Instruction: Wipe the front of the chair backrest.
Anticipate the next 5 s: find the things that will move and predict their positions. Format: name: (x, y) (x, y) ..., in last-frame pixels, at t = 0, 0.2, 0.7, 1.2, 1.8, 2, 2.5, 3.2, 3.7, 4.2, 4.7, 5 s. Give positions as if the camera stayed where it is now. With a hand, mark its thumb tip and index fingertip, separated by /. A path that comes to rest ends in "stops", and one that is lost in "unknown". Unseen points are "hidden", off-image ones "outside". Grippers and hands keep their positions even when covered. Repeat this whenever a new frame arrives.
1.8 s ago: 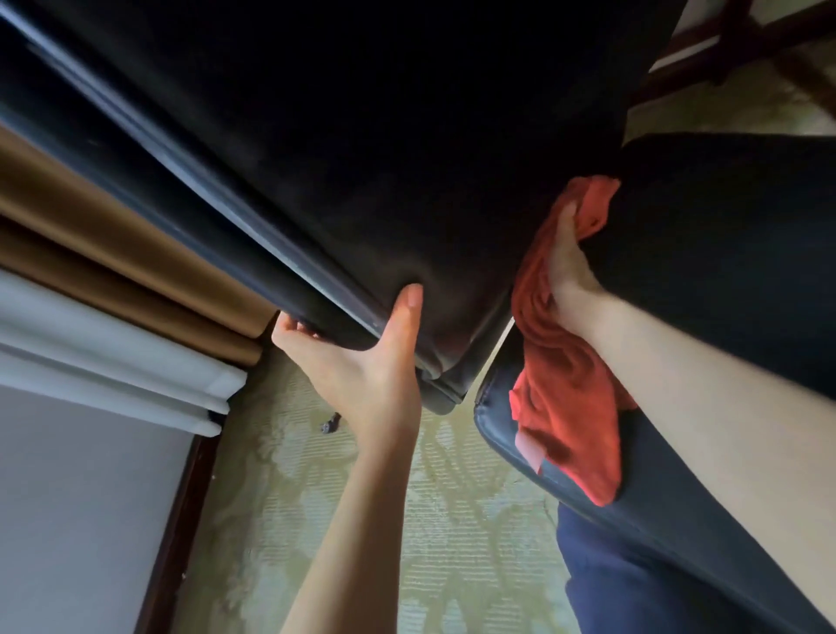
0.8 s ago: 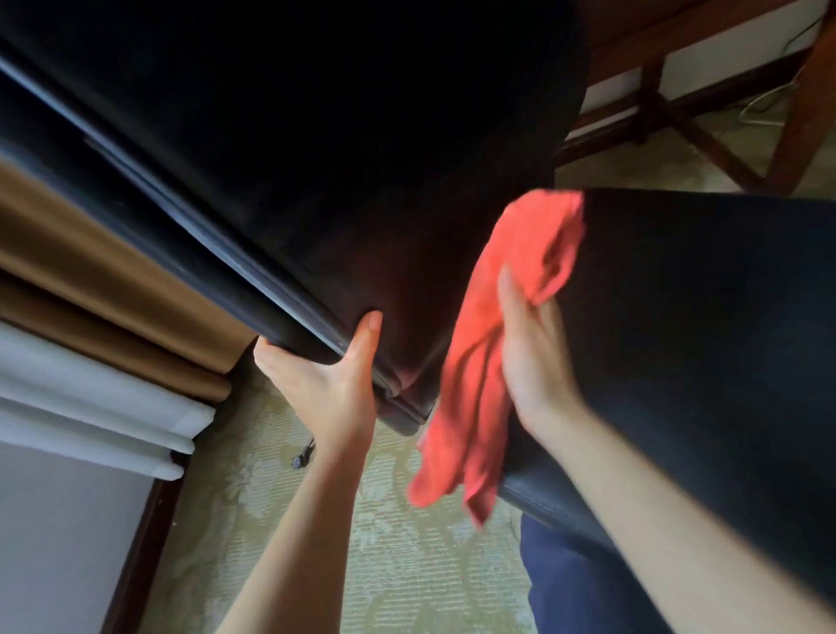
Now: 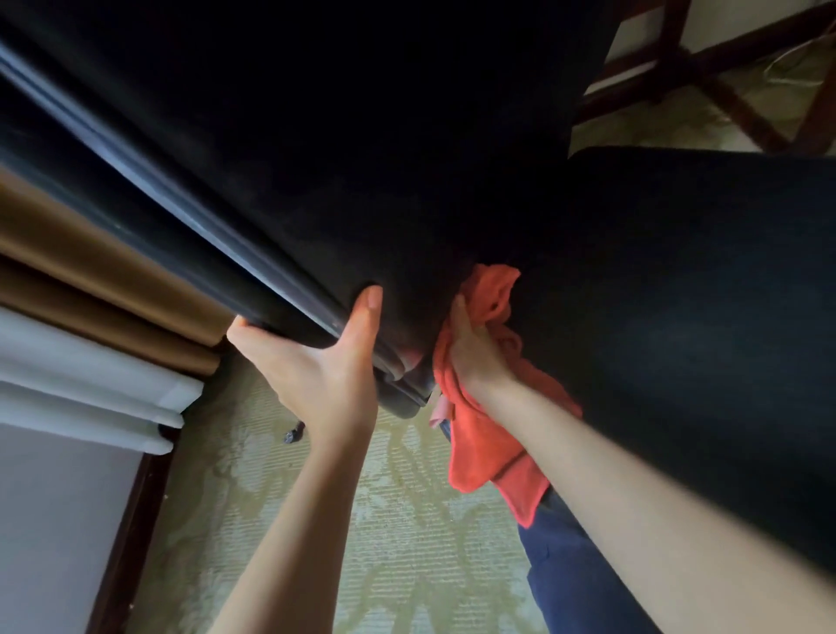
red cleaning cloth: (486, 405) (473, 400) (449, 411) (395, 622) outside (247, 445) (538, 615) hidden hidden hidden (267, 452) outside
black office chair: (457, 222) (453, 228) (454, 236) (388, 214) (344, 343) (330, 411) (491, 455) hidden hidden hidden hidden hidden
left hand: (369, 292)/(283, 300) (375, 299)/(282, 308) (373, 330)/(284, 312) (182, 497)/(290, 434) outside/(71, 437) outside/(56, 477) (213, 575)/(92, 429) unknown
right hand: (462, 298)/(460, 304) (444, 342)/(433, 342) (407, 346)/(416, 325) (308, 446)/(234, 386) unknown

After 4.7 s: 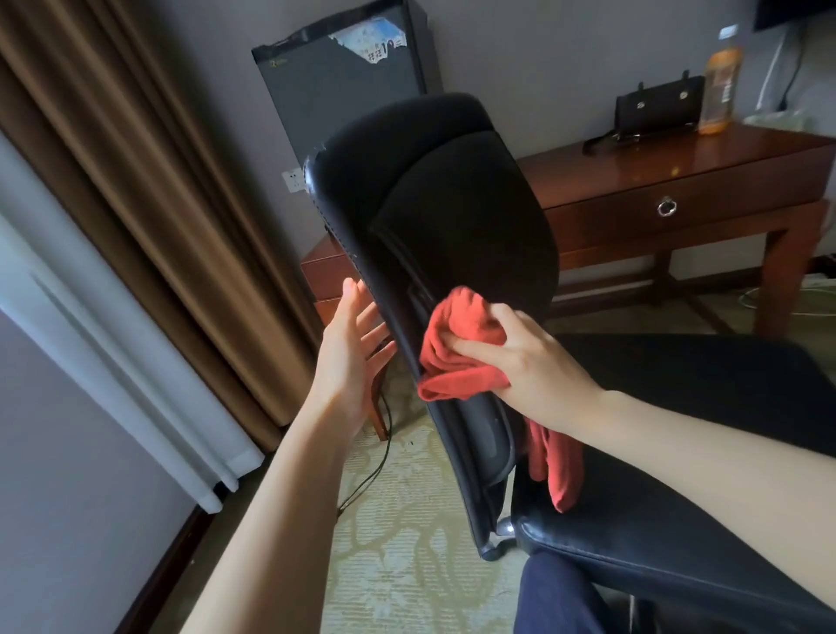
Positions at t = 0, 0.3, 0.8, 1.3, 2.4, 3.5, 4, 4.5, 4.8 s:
red cleaning cloth: (473, 366) (530, 442) (402, 294) (408, 369) (581, 368) (508, 454) (557, 489) (425, 406) (444, 446)
black office chair: (509, 320) (510, 330) (541, 313) (521, 319) (522, 387) (516, 353) (514, 359) (510, 341) (504, 357)
left hand: (355, 277)/(396, 274) (348, 278)/(379, 267) (361, 301)/(397, 303) (321, 321)/(390, 322) (430, 351)/(414, 335) (432, 359)/(419, 340) (436, 362)/(423, 341) (420, 448)/(416, 397) (407, 464)/(444, 407)
right hand: (485, 378)/(444, 338) (506, 415)/(476, 381) (394, 277)/(386, 197) (401, 404)/(394, 342) (573, 350)/(553, 273) (522, 488)/(489, 421) (573, 508)/(536, 439) (418, 420)/(412, 353) (440, 461)/(431, 410)

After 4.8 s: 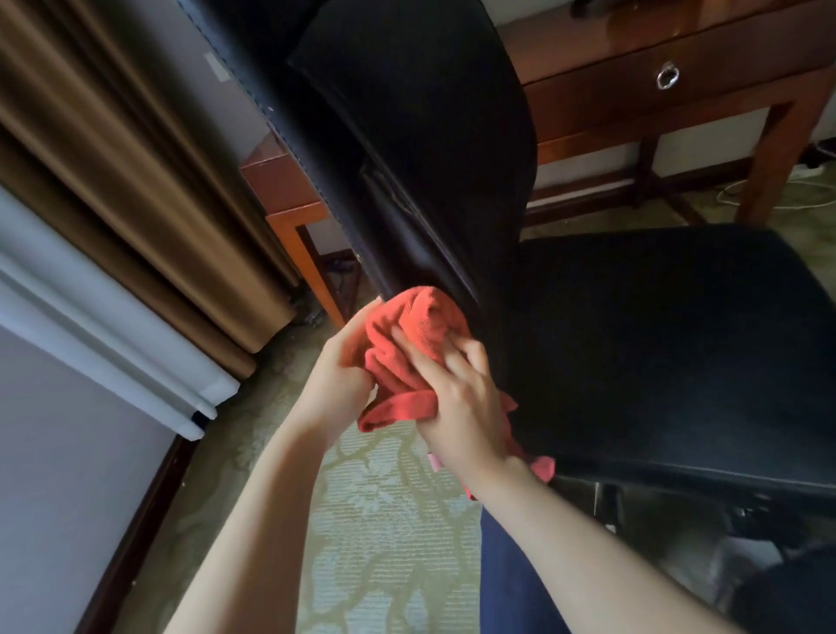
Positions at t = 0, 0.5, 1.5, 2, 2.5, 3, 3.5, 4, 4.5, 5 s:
red cleaning cloth: (415, 359) (450, 428) (491, 337) (559, 423) (497, 372) (445, 386) (476, 441) (557, 439) (490, 509) (488, 486)
black office chair: (483, 248) (486, 252) (487, 239) (483, 262) (491, 252) (485, 258) (489, 267) (510, 255) (505, 271) (508, 276)
left hand: (375, 382)/(414, 316) (416, 327)/(406, 308) (416, 314)/(407, 310) (416, 312)/(408, 312) (417, 319)/(409, 340) (403, 383)/(412, 323) (407, 369)/(408, 316) (454, 368)/(445, 337) (437, 366)/(447, 362) (445, 364)/(464, 375)
right hand: (412, 376)/(398, 321) (465, 457)/(434, 397) (511, 377)/(456, 341) (532, 509)/(497, 473) (496, 381)/(478, 347) (427, 408)/(425, 356) (443, 469)/(431, 401) (579, 436)/(511, 357) (474, 475)/(483, 442) (453, 457)/(465, 424)

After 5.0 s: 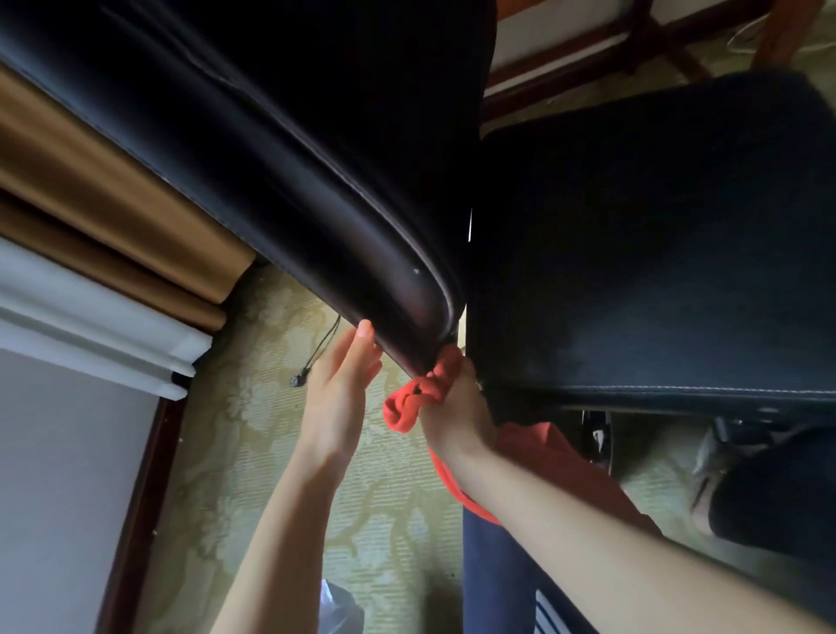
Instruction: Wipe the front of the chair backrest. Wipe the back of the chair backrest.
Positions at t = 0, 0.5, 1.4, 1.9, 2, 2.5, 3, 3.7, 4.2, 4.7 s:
red cleaning cloth: (457, 438) (439, 424) (490, 384) (389, 224) (328, 220) (407, 282) outside hidden hidden hidden
black office chair: (451, 183) (448, 173) (474, 113) (474, 113) (474, 113) (416, 75) (335, 133) outside (719, 314) hidden
left hand: (377, 317)/(405, 326) (368, 307)/(398, 317) (410, 302)/(430, 271) (297, 162)/(138, 94) (263, 138)/(125, 136) (319, 166)/(203, 133) unknown
right hand: (416, 411)/(428, 371) (398, 429)/(403, 336) (474, 448)/(441, 310) (348, 180)/(349, 24) (302, 176)/(285, 51) (385, 256)/(344, 187) unknown

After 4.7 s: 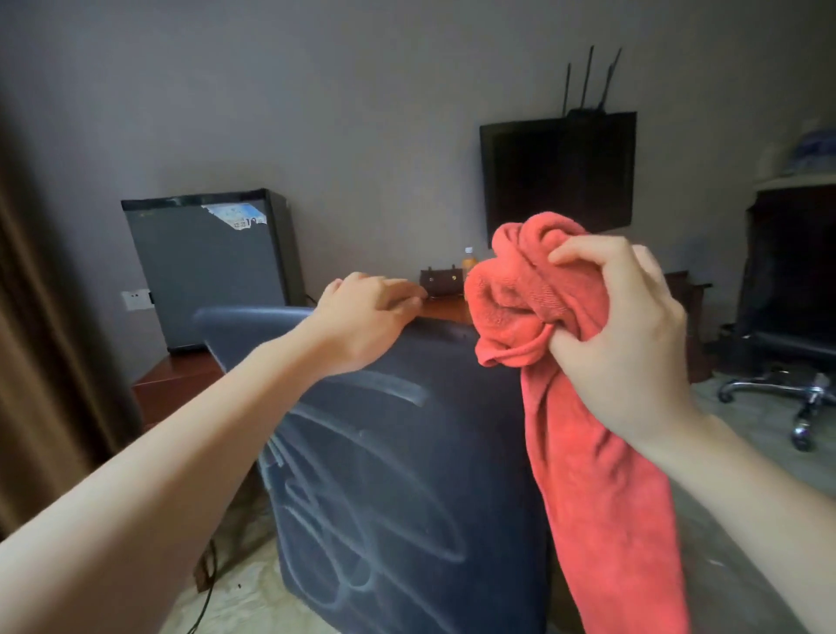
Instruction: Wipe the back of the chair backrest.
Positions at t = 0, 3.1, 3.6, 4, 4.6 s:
red cleaning cloth: (575, 392) (713, 419) (465, 421) (605, 412) (626, 389)
black office chair: (411, 477) (443, 469) (438, 462) (450, 457) (467, 456)
left hand: (425, 289)/(430, 295) (427, 292)/(423, 293) (343, 300)/(340, 315) (379, 318)/(366, 312) (391, 318)/(388, 306)
right hand: (560, 328)/(553, 249) (609, 333)/(577, 328) (454, 346)/(421, 354) (561, 371)/(532, 364) (642, 330)/(596, 264)

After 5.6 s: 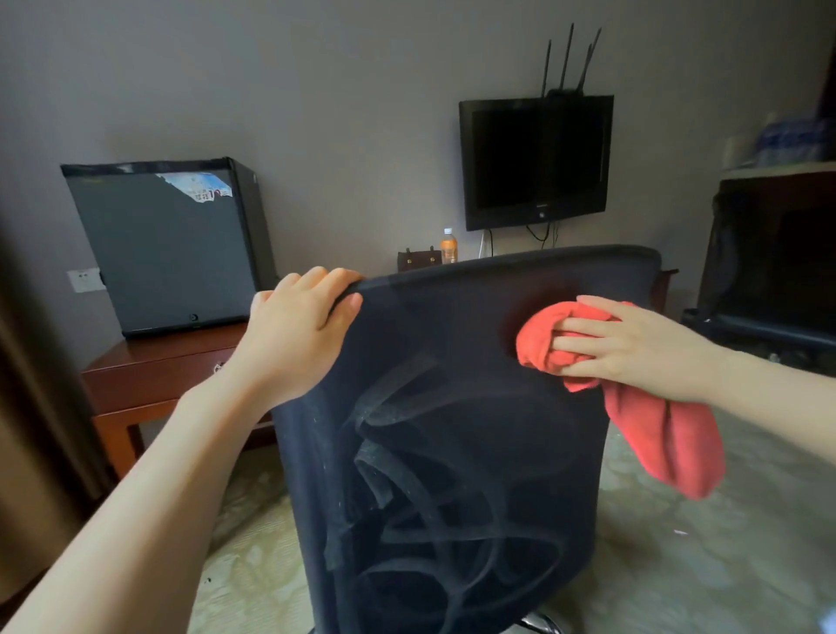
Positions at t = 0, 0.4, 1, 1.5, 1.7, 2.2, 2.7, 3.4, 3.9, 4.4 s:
red cleaning cloth: (583, 387) (562, 400) (495, 407) (618, 430) (532, 380) (407, 433) (503, 462) (375, 408) (456, 468) (499, 450)
black office chair: (451, 431) (451, 432) (449, 441) (446, 437) (439, 439) (462, 441) (444, 463) (456, 437) (468, 457) (459, 463)
left hand: (351, 287)/(359, 276) (333, 288)/(353, 279) (319, 335)/(351, 286) (293, 316)/(328, 291) (271, 289)/(320, 292) (281, 305)/(319, 293) (265, 281)/(337, 292) (299, 275)/(349, 304) (341, 312)/(344, 301) (301, 277)/(352, 304)

